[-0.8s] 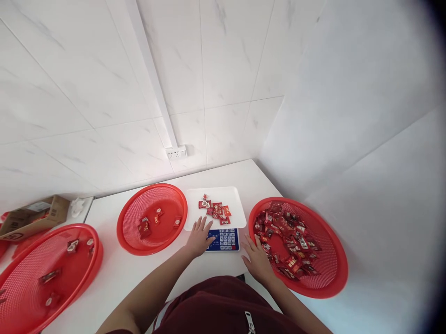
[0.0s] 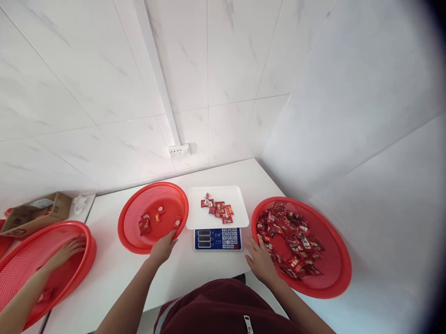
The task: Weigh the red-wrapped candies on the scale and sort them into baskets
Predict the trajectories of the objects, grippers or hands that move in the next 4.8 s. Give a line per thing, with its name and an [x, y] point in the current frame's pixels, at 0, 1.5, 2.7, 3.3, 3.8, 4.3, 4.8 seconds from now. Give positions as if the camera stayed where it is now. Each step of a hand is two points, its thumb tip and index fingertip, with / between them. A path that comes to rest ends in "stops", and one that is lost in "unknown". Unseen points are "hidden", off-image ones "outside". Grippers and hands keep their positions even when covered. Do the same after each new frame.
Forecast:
left hand: [175, 238]/[175, 232] [189, 253]/[192, 239] [176, 261]/[181, 247] [183, 261]/[188, 247] [190, 262]/[194, 248] [200, 255]/[202, 244] [203, 253]/[205, 242]
right hand: [249, 255]/[243, 245] [208, 221]/[208, 208] [210, 218]/[213, 207] [211, 220]/[215, 209] [221, 217]/[221, 202] [285, 230]/[294, 222] [278, 238]/[278, 233]

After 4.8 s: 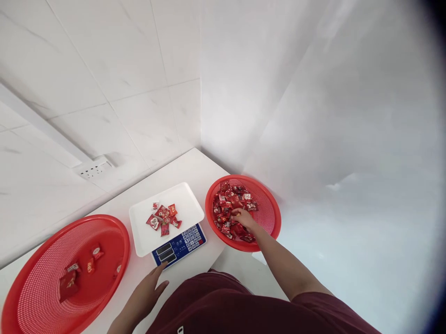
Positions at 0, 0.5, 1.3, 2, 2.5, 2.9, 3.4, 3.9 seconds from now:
left hand: [165, 280]/[166, 263] [166, 284]/[166, 266] [164, 292]/[165, 273] [159, 297]/[161, 275] [157, 295]/[156, 278] [162, 296]/[161, 279] [156, 302]/[156, 283] [139, 289]/[142, 280]
right hand: [232, 217]/[231, 211] [235, 210]/[233, 202] [238, 214]/[240, 208] [234, 205]/[232, 206] [234, 211]/[236, 211] [243, 240]/[238, 223] [236, 223]/[237, 218] [232, 215]/[233, 212]

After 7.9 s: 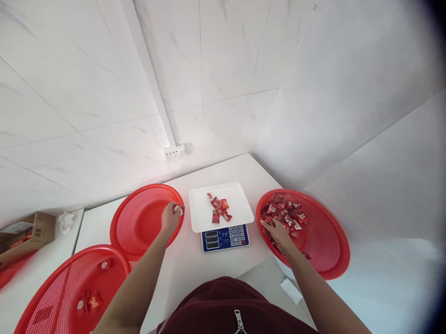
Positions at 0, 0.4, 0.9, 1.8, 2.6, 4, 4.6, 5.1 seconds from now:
small red candy: [227, 217] [228, 215] [218, 220] [184, 217] stops
dark red candy packet: [216, 218] [216, 218] [216, 218] [215, 220] [173, 229] [175, 233] stops
orange-red candy packet: [224, 204] [224, 204] [224, 204] [224, 204] [219, 205] [161, 246] stops
red and white candy packet: hidden hidden hidden hidden hidden [203, 211] [205, 200] [208, 220]
left hand: [179, 208]/[178, 203] [185, 234]/[181, 226] [197, 234]/[198, 227] [192, 232]/[192, 229] [171, 225]/[174, 224] [199, 220]/[200, 218] [167, 220]/[170, 216] [192, 215]/[194, 213]
right hand: [257, 220]/[261, 223] [227, 216]/[230, 216] [214, 227]/[214, 227] [217, 224]/[213, 215] [217, 210]/[216, 200] [208, 217]/[208, 216] [210, 202]/[207, 199] [204, 222]/[204, 217]

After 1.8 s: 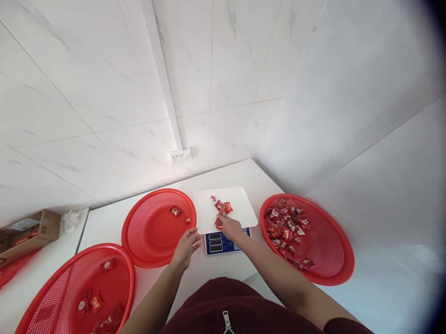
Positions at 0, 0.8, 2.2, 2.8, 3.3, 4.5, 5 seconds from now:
dark red candy packet: [219, 223] [178, 229] [179, 235] stops
orange-red candy packet: [228, 207] [223, 208] [165, 247] stops
red and white candy packet: hidden hidden [206, 214] [208, 203] [212, 223] [170, 236] [170, 236]
red and black candy: hidden hidden hidden hidden hidden [231, 213] [229, 202]
left hand: [198, 233]/[197, 230] [177, 225]/[180, 225] [205, 220]/[205, 219] [173, 220]/[176, 217] [198, 216]/[199, 214] [216, 231]/[215, 229] [207, 246]/[206, 241]
right hand: [222, 226]/[217, 218] [221, 213]/[220, 203] [213, 218]/[213, 218] [215, 204]/[211, 202] [210, 223]/[209, 218] [235, 211]/[237, 202] [279, 232]/[280, 222]

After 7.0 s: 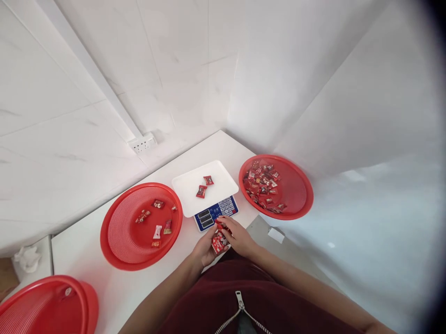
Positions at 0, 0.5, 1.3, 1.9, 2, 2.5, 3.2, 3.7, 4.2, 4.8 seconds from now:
handful of red candies: [220, 240] [216, 243] [223, 237] [224, 243] [224, 244] [213, 245] [214, 244] [208, 247] [211, 240] hidden
long red candy packet: hidden [220, 224] [220, 205] [219, 187] stops
red and gold candy: hidden hidden [228, 221] [230, 229] [230, 230] [216, 191] [212, 188] stops
small orange-red candy: hidden hidden hidden hidden hidden hidden [216, 238] [218, 209] [208, 198] [208, 198]
left hand: [216, 223]/[223, 228] [215, 228]/[217, 229] [222, 224]/[222, 225] [226, 228]/[225, 232] [226, 229]/[224, 233] [215, 230]/[214, 233] [222, 242]/[216, 230] [208, 234]/[208, 231] [209, 226]/[212, 222] [218, 223]/[216, 215]
right hand: [223, 229]/[215, 221] [226, 225]/[218, 221] [226, 202]/[222, 197] [231, 230]/[227, 226] [230, 230]/[227, 226] [223, 204]/[221, 195] [216, 235]/[218, 237] [219, 203]/[218, 205] [214, 234]/[209, 225] [235, 209]/[232, 206]

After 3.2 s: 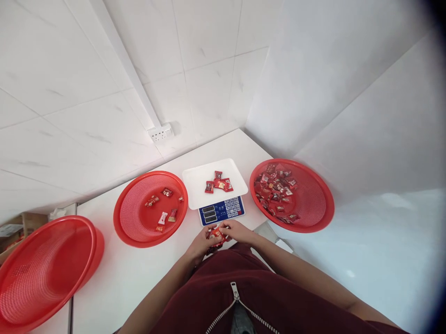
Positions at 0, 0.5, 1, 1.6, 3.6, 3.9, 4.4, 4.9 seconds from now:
red plastic basket: [47, 273] [47, 273] [47, 273] [47, 273] hidden [136, 210] [152, 228] [149, 228]
small orange-red candy: [217, 233] [223, 206] [215, 193] [215, 193] [215, 193] [215, 193] [215, 193] [209, 198]
left hand: [222, 237]/[218, 226] [210, 228]/[210, 225] [211, 219]/[215, 217] [220, 218]/[220, 211] unknown
right hand: [217, 230]/[219, 232] [225, 200]/[224, 201] [215, 229]/[212, 219] [240, 208]/[239, 205] [256, 200]/[261, 191] [239, 198]/[238, 187] [219, 199]/[210, 194] [209, 200]/[207, 196]

